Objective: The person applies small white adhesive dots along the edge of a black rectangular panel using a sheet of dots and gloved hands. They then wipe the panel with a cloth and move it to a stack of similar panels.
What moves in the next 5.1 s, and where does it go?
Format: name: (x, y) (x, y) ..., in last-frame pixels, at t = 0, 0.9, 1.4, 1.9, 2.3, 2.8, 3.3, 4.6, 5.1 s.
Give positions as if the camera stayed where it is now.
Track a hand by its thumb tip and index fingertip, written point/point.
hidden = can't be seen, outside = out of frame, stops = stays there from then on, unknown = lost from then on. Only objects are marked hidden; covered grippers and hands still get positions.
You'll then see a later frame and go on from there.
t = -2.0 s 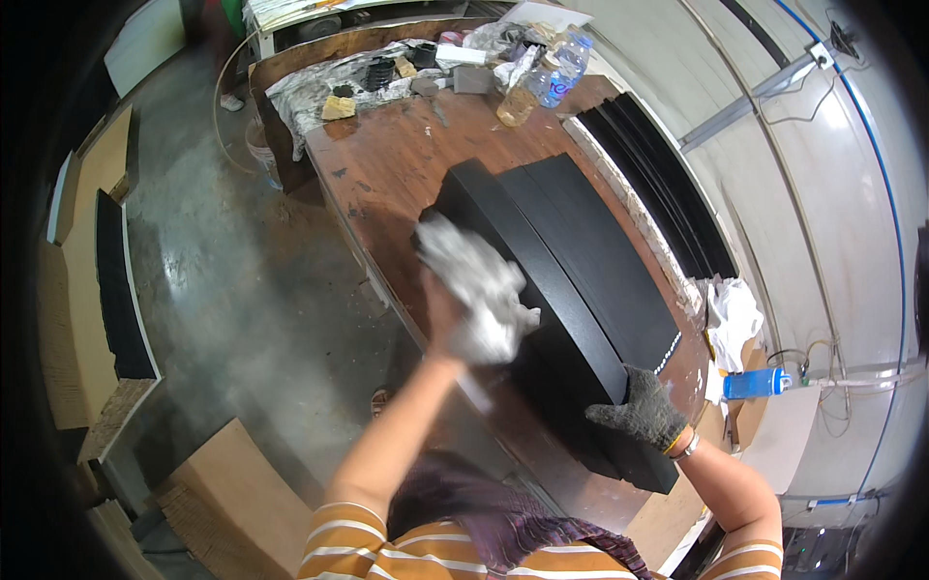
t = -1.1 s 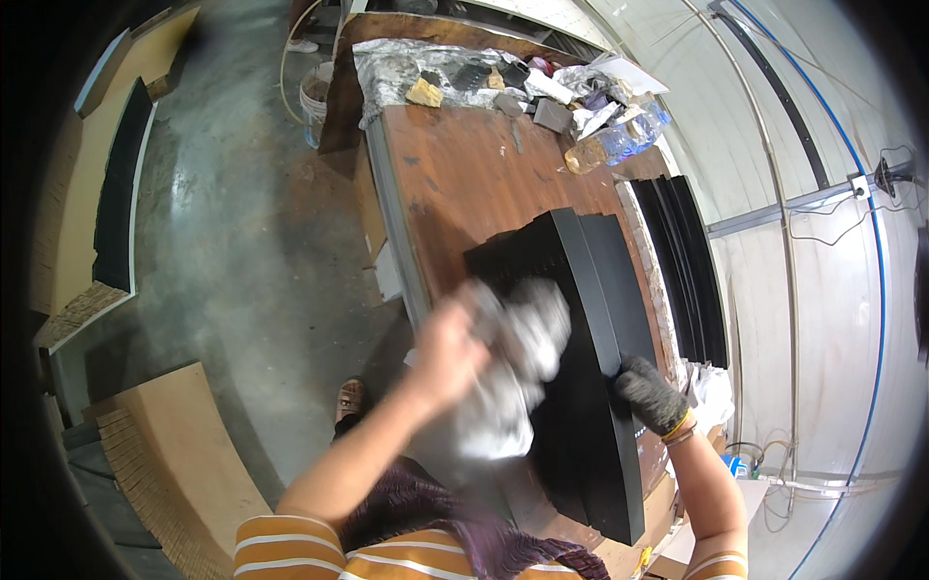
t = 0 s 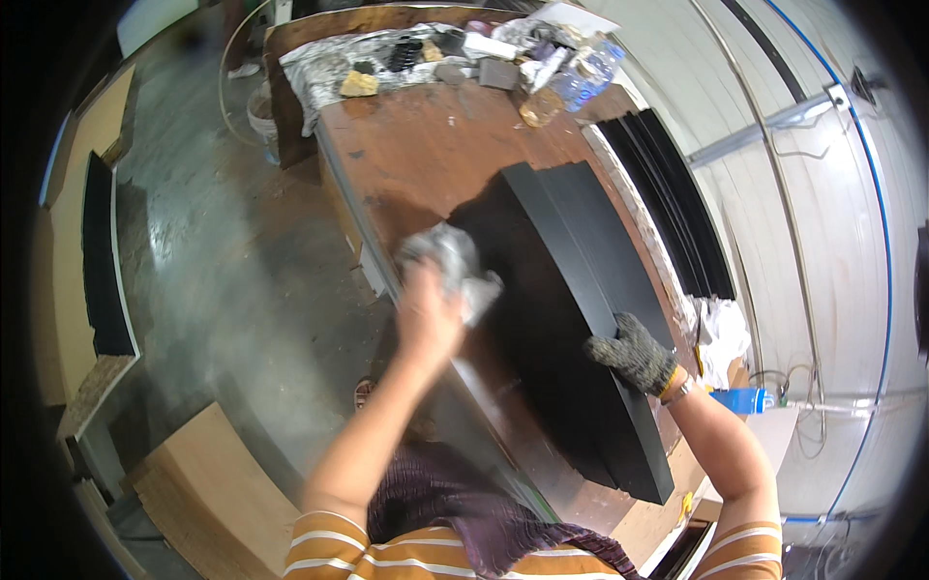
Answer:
stained white cloth: (450, 268) (476, 436) (503, 443) (698, 364) (658, 395) (633, 414) (682, 437) (604, 393) (497, 365)
bundle of long black panels: (569, 319) (580, 419) (602, 428) (617, 431) (610, 431) (612, 446) (679, 387) (568, 343) (563, 348)
left hand: (472, 329)/(470, 298) (455, 466)/(442, 421) (514, 479)/(479, 439) (735, 439)/(759, 398) (682, 392)/(671, 395) (655, 405)/(644, 418) (692, 447)/(693, 441) (577, 440)/(590, 436) (491, 403)/(504, 393)
right hand: (581, 353)/(597, 330) (606, 490)/(612, 447) (591, 500)/(591, 461) (604, 514)/(610, 458) (593, 499)/(602, 462) (596, 511)/(601, 460) (631, 504)/(640, 467) (654, 493)/(664, 444) (604, 448)/(609, 386)

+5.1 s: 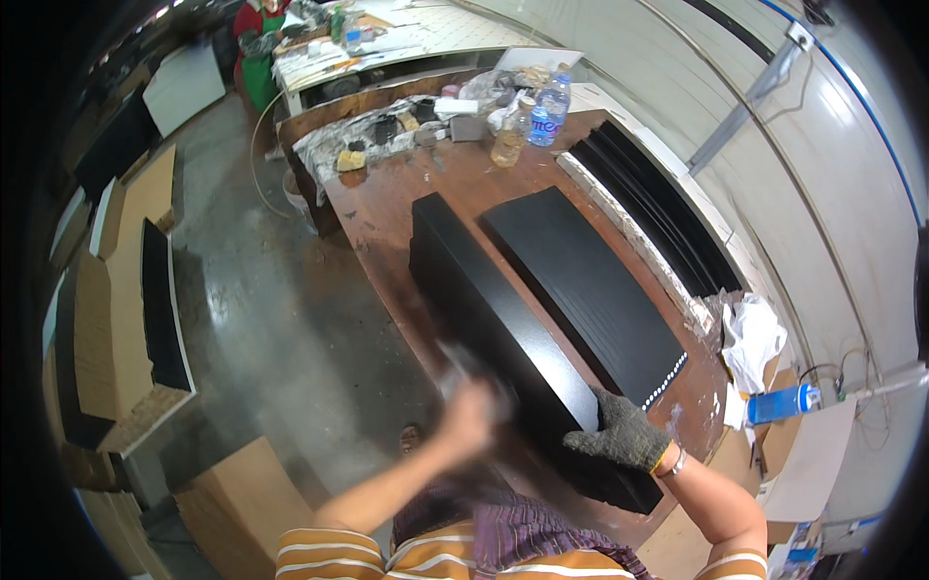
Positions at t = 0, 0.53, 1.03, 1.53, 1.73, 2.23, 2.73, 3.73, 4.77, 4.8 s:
stained white cloth: (476, 377) (552, 395) (479, 381) (589, 504) (549, 482) (551, 511) (358, 347) (464, 187) stops
bundle of long black panels: (515, 348) (500, 321) (519, 346) (530, 366) (538, 374) (544, 383) (515, 361) (506, 371) (492, 344) (496, 343)
left hand: (468, 410)/(479, 400) (534, 438)/(552, 421) (491, 405)/(488, 382) (566, 528)/(590, 519) (534, 490)/(545, 473) (522, 533)/(535, 507) (330, 353)/(316, 316) (429, 228)/(440, 246) (423, 252)/(436, 264) (423, 251)/(435, 263)
right hand: (562, 445)/(578, 387) (568, 433)/(572, 383) (569, 433)/(577, 391) (560, 429)/(583, 387) (556, 427)/(582, 379) (665, 425)/(626, 414) (605, 472)/(601, 457) (630, 485)/(612, 477) (595, 370)/(578, 376) (594, 367)/(577, 373)

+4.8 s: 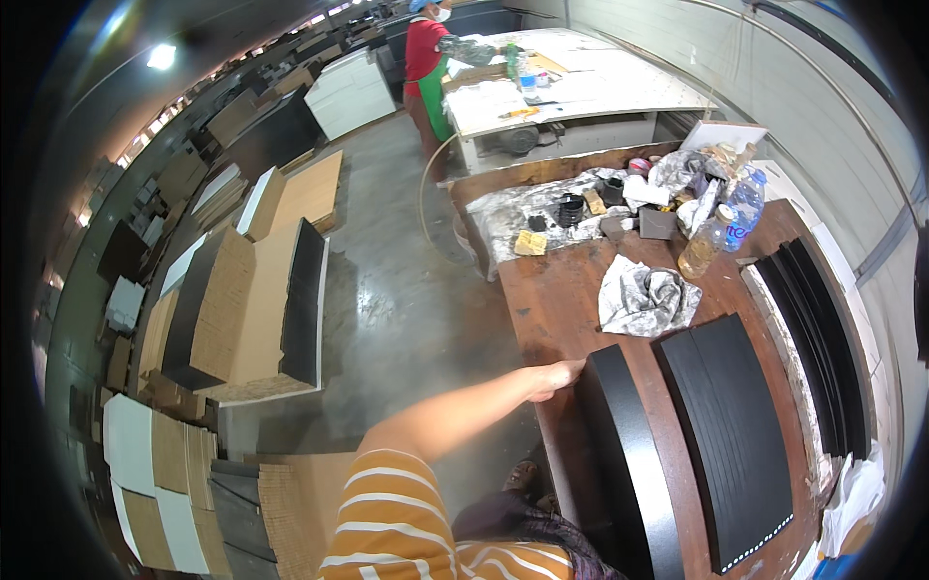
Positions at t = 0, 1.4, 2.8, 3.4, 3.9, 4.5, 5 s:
bundle of long black panels: (631, 471) (351, 347) (278, 223) (277, 220) (278, 234) stops
left hand: (590, 365)/(599, 373) (283, 321)/(295, 321) (236, 258)/(244, 256) (240, 246)/(248, 247) (246, 256)/(252, 255) (250, 257)/(256, 255) (254, 252)/(260, 249)
right hand: (708, 514)/(691, 513) (470, 302)/(455, 318) (332, 173)/(326, 185) (322, 178)/(321, 189) (319, 198)/(314, 207) stops

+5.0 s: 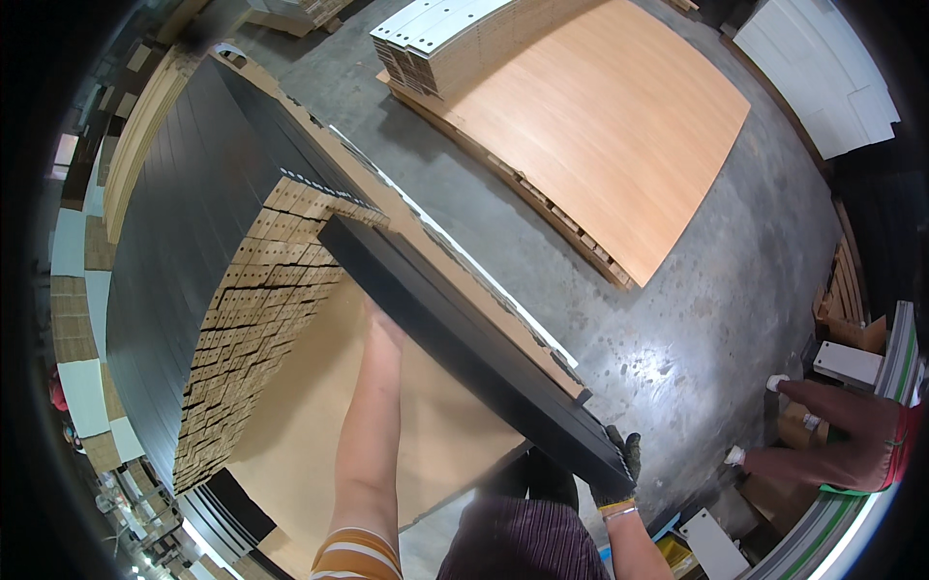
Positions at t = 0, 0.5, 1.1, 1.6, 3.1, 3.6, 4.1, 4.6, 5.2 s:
bundle of long black panels: (472, 360) (462, 353) (443, 329) (440, 317) (506, 335) (491, 342) (472, 367) (477, 361) (458, 341)
left hand: (373, 257)/(401, 246) (379, 265)/(408, 252) (419, 305)/(444, 285) (420, 296)/(446, 270) (548, 418)/(565, 401) (553, 438)/(567, 423) (537, 437)/(554, 424) (464, 372)/(486, 358) (425, 330)/(447, 312)
right hand: (638, 436)/(611, 429) (621, 426)/(591, 421) (434, 267)/(436, 262) (430, 266)/(431, 254) (575, 379)/(566, 373) (623, 382)/(581, 393) (589, 402)/(578, 390) (584, 370)/(585, 359) (488, 332)/(474, 314)

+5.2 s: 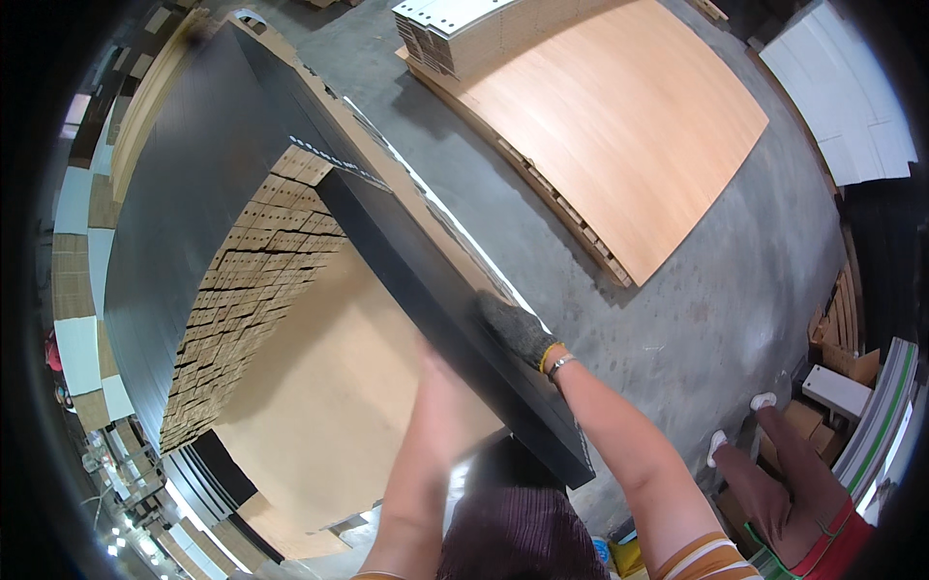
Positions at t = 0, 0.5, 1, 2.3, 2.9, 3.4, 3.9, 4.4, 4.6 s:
bundle of long black panels: (450, 319) (430, 300) (433, 297) (476, 309) stops
left hand: (419, 306)/(443, 290) (385, 237)/(409, 220) (380, 243)/(407, 226) (470, 575)/(480, 572) outside outside outside (260, 567)/(269, 554) (217, 514)/(228, 503)
right hand: (481, 313)/(470, 294) (408, 226)/(406, 221) (420, 224)/(419, 218) (637, 484)/(648, 467) (533, 528)/(546, 510) (445, 521)/(445, 506) (370, 556)/(379, 541) (335, 540)/(342, 530) (328, 523)/(337, 512)

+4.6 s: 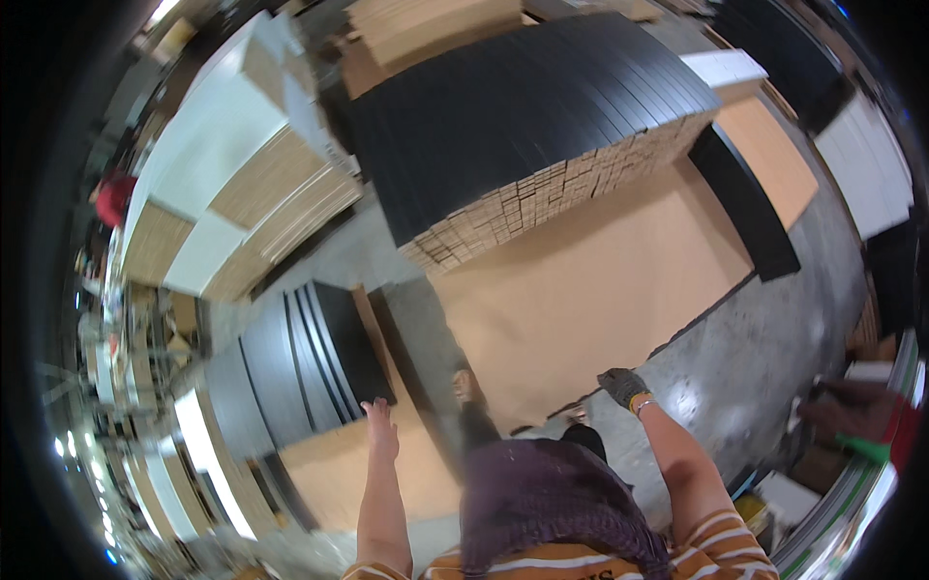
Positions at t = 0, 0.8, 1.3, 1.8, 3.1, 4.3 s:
left hand: (365, 399)/(376, 395) (384, 247)/(398, 244) (369, 240)/(384, 240) (358, 229)/(370, 229) (382, 242)/(392, 242) (437, 421)/(438, 413)
right hand: (594, 385)/(597, 378) (552, 352)/(574, 336) (550, 354)/(571, 337) (551, 353)/(573, 336) (546, 352)/(568, 339) (593, 401)/(600, 400)

